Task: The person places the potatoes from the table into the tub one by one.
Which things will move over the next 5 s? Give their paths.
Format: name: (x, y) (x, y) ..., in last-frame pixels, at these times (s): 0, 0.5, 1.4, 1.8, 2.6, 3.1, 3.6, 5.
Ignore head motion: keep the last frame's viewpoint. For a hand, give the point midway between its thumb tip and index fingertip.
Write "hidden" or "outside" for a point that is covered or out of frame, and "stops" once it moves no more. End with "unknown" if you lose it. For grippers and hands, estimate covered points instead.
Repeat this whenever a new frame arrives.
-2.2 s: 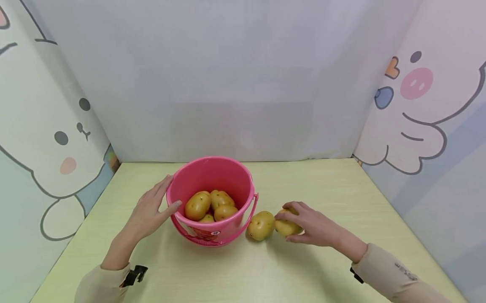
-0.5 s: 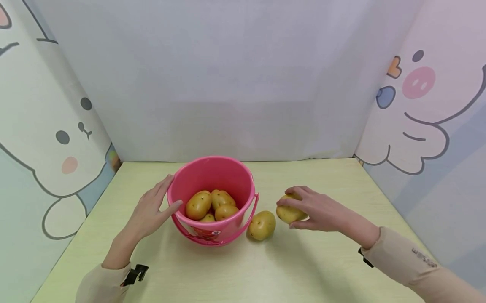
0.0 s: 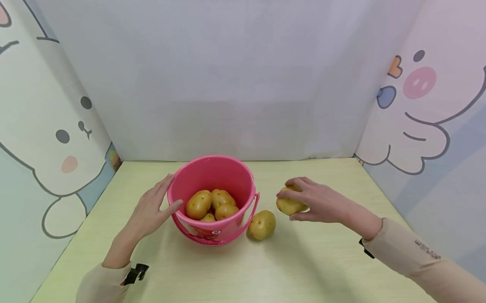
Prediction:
yellow potato: (292, 200) (293, 187) (282, 168) (271, 164) (248, 159) (233, 162) (220, 162) (201, 173)
right hand: (286, 212) (286, 197) (275, 178) (265, 174) (241, 169) (224, 171) (212, 170) (192, 178)

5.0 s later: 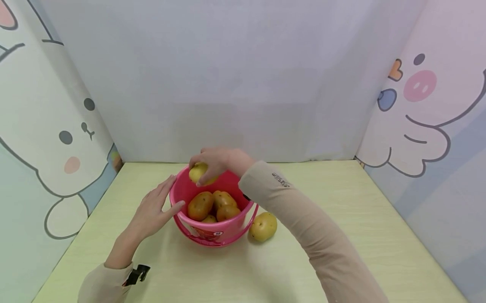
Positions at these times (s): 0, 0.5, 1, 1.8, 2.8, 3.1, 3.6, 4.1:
yellow potato: (203, 174) (225, 193) stops
right hand: (193, 179) (199, 177) (205, 173) (218, 171) (242, 177) (251, 178) (264, 185) (269, 196)

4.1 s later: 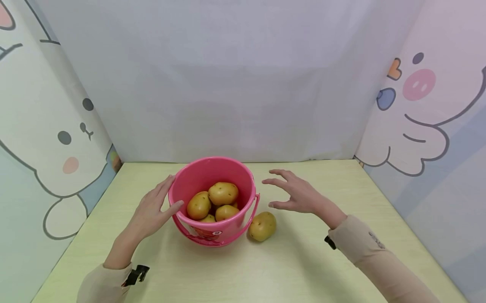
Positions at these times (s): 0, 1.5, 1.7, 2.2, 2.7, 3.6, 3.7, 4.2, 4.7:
yellow potato: (263, 226) (263, 226) (262, 228) (263, 228) (270, 223) (279, 220) (280, 219) (285, 216) (289, 212)
right hand: (268, 196) (256, 233) (254, 235) (255, 234) (264, 230) (274, 227) (275, 227) (280, 224) (283, 220)

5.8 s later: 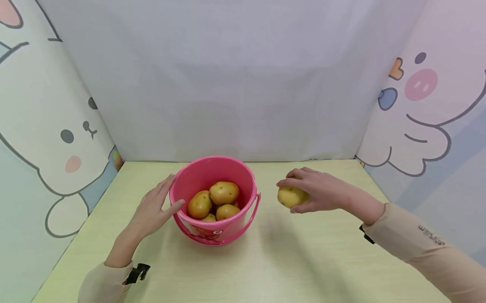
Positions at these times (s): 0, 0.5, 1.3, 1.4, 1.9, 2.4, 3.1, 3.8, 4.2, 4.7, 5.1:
yellow potato: (292, 194) (289, 184) (275, 169) (272, 168) (255, 170) (238, 177) (217, 174) (206, 173) (205, 174) (209, 215) (209, 215)
right hand: (286, 202) (283, 191) (269, 176) (265, 175) (248, 177) (231, 184) (210, 181) (198, 178) (195, 179) (197, 177) (201, 172)

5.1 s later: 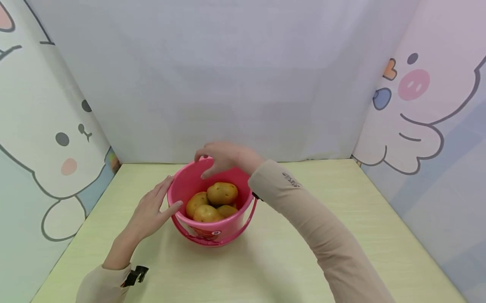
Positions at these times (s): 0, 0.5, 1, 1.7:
right hand: (198, 173) (210, 175) (225, 179) (250, 187)

